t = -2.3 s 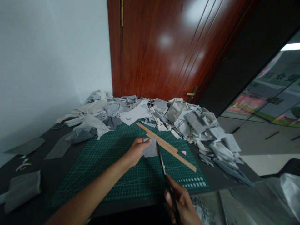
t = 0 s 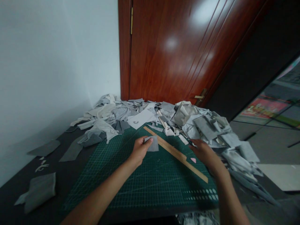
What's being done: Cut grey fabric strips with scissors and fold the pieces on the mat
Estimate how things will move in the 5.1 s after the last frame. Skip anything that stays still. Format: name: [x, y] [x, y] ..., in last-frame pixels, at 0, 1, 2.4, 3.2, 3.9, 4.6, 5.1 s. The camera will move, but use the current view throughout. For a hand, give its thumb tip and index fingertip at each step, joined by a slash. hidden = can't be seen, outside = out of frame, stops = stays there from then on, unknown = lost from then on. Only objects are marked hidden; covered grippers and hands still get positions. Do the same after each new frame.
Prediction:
black scissors: [193, 144] [211, 164] stops
right hand: [189, 146]/[186, 143] [231, 221]/[223, 212] [154, 143]/[157, 143] [156, 140]/[158, 137] [158, 139]/[158, 141] [156, 141]/[156, 142] [155, 142]/[156, 144]

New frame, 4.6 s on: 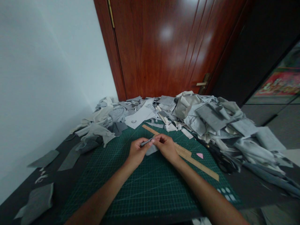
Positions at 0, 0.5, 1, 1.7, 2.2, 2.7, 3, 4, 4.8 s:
left hand: [154, 142]/[151, 145] [151, 140]/[149, 143] [148, 138]/[148, 141] [149, 139]/[147, 144] [153, 141]/[151, 144] [144, 136]/[143, 140] [145, 137]/[143, 139] [150, 141]/[149, 144] [147, 141]/[150, 143]
right hand: [151, 140]/[153, 141] [151, 141]/[153, 143] [151, 141]/[152, 144] [152, 139]/[152, 143] [151, 141]/[153, 144] [146, 146]/[149, 148] [153, 139]/[153, 143] [152, 139]/[153, 142] [151, 141]/[149, 143]

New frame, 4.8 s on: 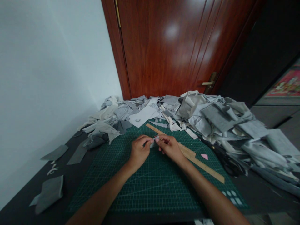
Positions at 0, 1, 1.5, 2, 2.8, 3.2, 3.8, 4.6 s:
right hand: [155, 139]/[153, 141] [155, 139]/[156, 145] [159, 145]/[148, 143] [155, 142]/[152, 141] [156, 140]/[155, 143] [156, 140]/[155, 143] [154, 141]/[154, 141] [157, 138]/[159, 134]

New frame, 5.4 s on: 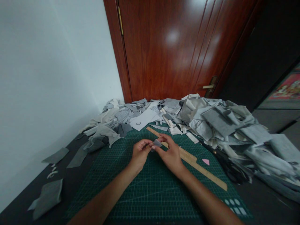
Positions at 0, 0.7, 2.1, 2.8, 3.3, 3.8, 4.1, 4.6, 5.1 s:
dark grey fabric strip: hidden hidden hidden hidden [159, 154] [149, 155] [158, 154] [163, 156] [151, 155]
wooden ruler: [179, 148] [179, 148] [179, 148] [179, 148] [179, 148] [179, 148] [179, 148] [171, 143] [152, 157]
left hand: [155, 144]/[153, 145] [157, 145]/[155, 146] [135, 133]/[133, 131] [134, 134]/[133, 128] [154, 149]/[153, 151] [143, 146]/[144, 142] [157, 158]/[161, 156] [160, 157]/[162, 158] [147, 140]/[145, 147]
right hand: [153, 147]/[158, 135] [156, 142]/[157, 148] [186, 128]/[186, 128] unknown

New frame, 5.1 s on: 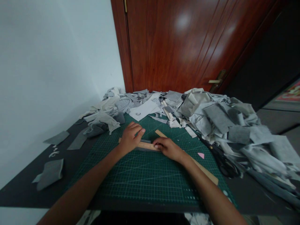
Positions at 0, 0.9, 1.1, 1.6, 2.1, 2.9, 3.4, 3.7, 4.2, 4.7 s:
dark grey fabric strip: [146, 144] [146, 144] [150, 147] [154, 168] [138, 163] stops
wooden ruler: [148, 146] [149, 150] [150, 150] [148, 163] [145, 165] [144, 167] stops
pink tailor's chalk: [202, 155] [202, 155] [202, 155] [202, 155] [202, 155] [202, 155] [202, 155] [202, 155] [202, 155] [173, 144]
left hand: [144, 130]/[142, 136] [145, 153]/[147, 149] [149, 150]/[147, 149] [148, 165]/[152, 165] [144, 171]/[147, 163] [136, 171]/[141, 163] [129, 168]/[134, 162] [128, 166]/[131, 163] [161, 197]/[154, 167] [162, 198]/[154, 167]
right hand: [157, 146]/[153, 147] [157, 151]/[153, 151] [157, 150]/[152, 150] [156, 162]/[151, 164] [157, 167]/[153, 166] [158, 168]/[155, 168] [157, 167]/[152, 168] [158, 168]/[154, 170] [158, 165]/[154, 162] [173, 145]/[174, 145]

